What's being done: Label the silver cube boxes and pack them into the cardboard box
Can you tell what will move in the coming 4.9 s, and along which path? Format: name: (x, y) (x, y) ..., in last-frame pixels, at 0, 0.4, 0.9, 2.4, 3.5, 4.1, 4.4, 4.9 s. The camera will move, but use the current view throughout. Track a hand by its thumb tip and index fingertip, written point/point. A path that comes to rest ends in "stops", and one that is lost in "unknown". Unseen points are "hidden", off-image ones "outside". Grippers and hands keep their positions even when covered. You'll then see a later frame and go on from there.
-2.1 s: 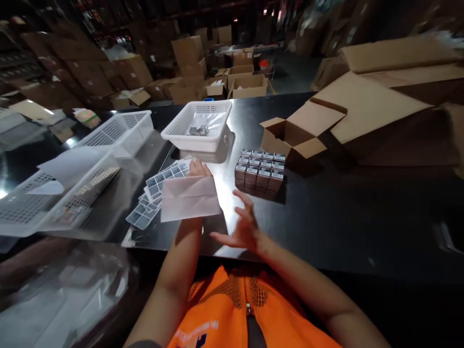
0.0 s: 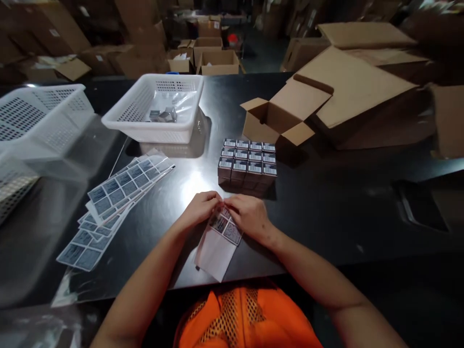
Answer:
short label sheet with white backing: (219, 244) (209, 228) (203, 251) (203, 251) (206, 240) (206, 240) (205, 241) (211, 245)
silver cube box: (269, 174) (269, 174) (270, 188) (244, 210) (220, 187) (219, 188) (218, 188) (227, 194)
dark square label sticker: hidden hidden (287, 190) (248, 209) (222, 185) (219, 186) (220, 186) (220, 196)
left hand: (220, 202)/(220, 207) (213, 196)/(212, 198) (236, 213)/(237, 201) (239, 218)/(239, 201) (224, 195)/(210, 181) (224, 194)/(210, 186) (224, 194)/(212, 181) (224, 207)/(218, 189)
right hand: (226, 206)/(222, 205) (270, 185)/(273, 171) (270, 198)/(271, 196) (252, 205)/(262, 186) (226, 239)/(227, 218) (235, 223)/(225, 220) (239, 226)/(227, 224) (258, 232)/(254, 234)

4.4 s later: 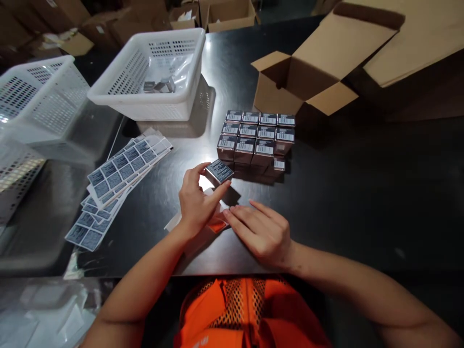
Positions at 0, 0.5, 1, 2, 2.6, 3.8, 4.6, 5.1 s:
short label sheet with white backing: (204, 230) (210, 235) (210, 235) (210, 235) (210, 235) (210, 235) (210, 235) (207, 212)
silver cube box: (218, 174) (227, 181) (250, 200) (250, 199) (248, 203) hidden hidden hidden
small open cardboard box: (297, 87) (297, 87) (297, 87) (297, 87) (297, 87) (299, 80) (397, 160) (410, 158)
dark square label sticker: (220, 171) (219, 183) hidden hidden hidden hidden hidden hidden
dark square label sticker: hidden (242, 237) (255, 205) (253, 204) (249, 209) hidden hidden hidden
left hand: (224, 181)/(209, 166) (224, 196)/(216, 175) (240, 209)/(238, 186) (241, 209)/(239, 187) (238, 210)/(237, 192) (247, 218)/(251, 185) (248, 211)/(248, 193) (203, 171)/(211, 181)
right hand: (238, 222)/(224, 217) (259, 236)/(254, 238) (260, 198)/(279, 176) (259, 195)/(281, 177) (254, 203)/(274, 180) (291, 98)/(294, 92) (359, 148)/(366, 139) (213, 233)/(221, 183)

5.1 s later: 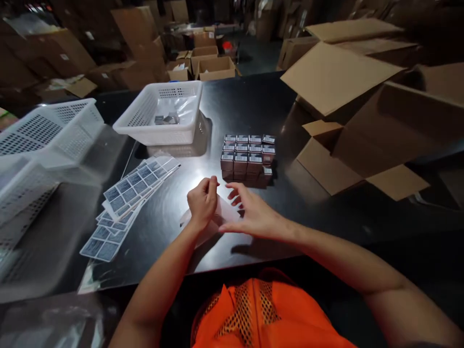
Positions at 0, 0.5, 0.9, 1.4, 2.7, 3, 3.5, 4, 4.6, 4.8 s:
short label sheet with white backing: (216, 215) (219, 214) (214, 226) (217, 230) (211, 231) stops
silver cube box: (255, 163) (255, 163) (255, 163) (255, 163) (252, 175) (237, 191) (245, 196) stops
dark square label sticker: hidden hidden (236, 203) (239, 205) (309, 151) (269, 186) (247, 193) stops
left hand: (214, 177)/(219, 186) (225, 188)/(221, 172) (228, 190)/(220, 197) (235, 194)/(233, 199) (241, 191)/(237, 182) (241, 201)/(235, 181) stops
right hand: (227, 222)/(229, 185) (232, 200)/(234, 186) (233, 202)/(233, 198) (236, 197)/(233, 195) (262, 182)/(263, 168) (257, 201)/(265, 186) (250, 187)/(258, 170) (249, 187)/(260, 171) (247, 187)/(262, 170) (249, 185)/(268, 167)

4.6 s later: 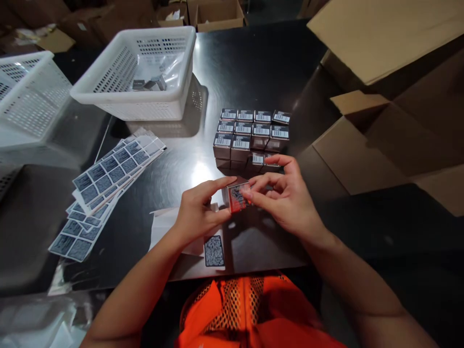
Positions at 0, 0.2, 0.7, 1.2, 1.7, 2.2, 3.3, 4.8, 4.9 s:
short label sheet with white backing: (191, 245) (191, 245) (193, 232) (194, 229) (186, 232) (196, 245) stops
silver cube box: (240, 196) (237, 194) (208, 172) (206, 173) (201, 167) (232, 188) (241, 193) (238, 216) (241, 214)
dark square label sticker: (241, 197) (238, 195) (209, 169) (208, 168) (202, 163) (222, 189) hidden hidden hidden
dark square label sticker: (214, 251) (214, 251) (211, 221) (209, 231) (205, 246) (261, 192) (247, 195) (244, 224) (250, 222)
left hand: (232, 205)/(234, 181) (232, 204)/(231, 178) (210, 182)/(196, 161) (211, 178)/(197, 167) (208, 175)/(194, 161) (229, 200)/(223, 177) (234, 205)/(229, 179) (234, 221)/(232, 197) (234, 222)/(230, 191)
right hand: (242, 191)/(265, 164) (245, 186)/(275, 160) (214, 224)/(212, 213) unknown

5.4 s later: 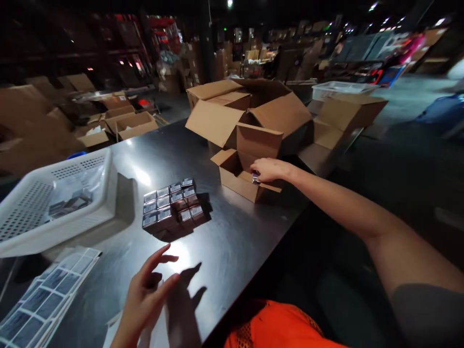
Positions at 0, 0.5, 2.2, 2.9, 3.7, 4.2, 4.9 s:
long sheet of dark labels: (44, 295) (44, 295) outside (126, 295) (133, 311) (124, 309) (113, 322)
dark square label sticker: hidden hidden hidden (162, 257) (167, 263) (163, 266) (161, 258)
left hand: (179, 268)/(169, 246) (133, 253)/(139, 249) (53, 304)/(42, 317) (135, 318)/(148, 309) (151, 253)/(153, 266) (148, 249)/(146, 276) (141, 247)/(140, 276)
right hand: (257, 177)/(254, 173) (224, 170)/(228, 169) (161, 296)/(146, 306) (165, 272)/(165, 249) (164, 261)/(165, 257) (166, 262)/(159, 259) (170, 255)/(157, 258)

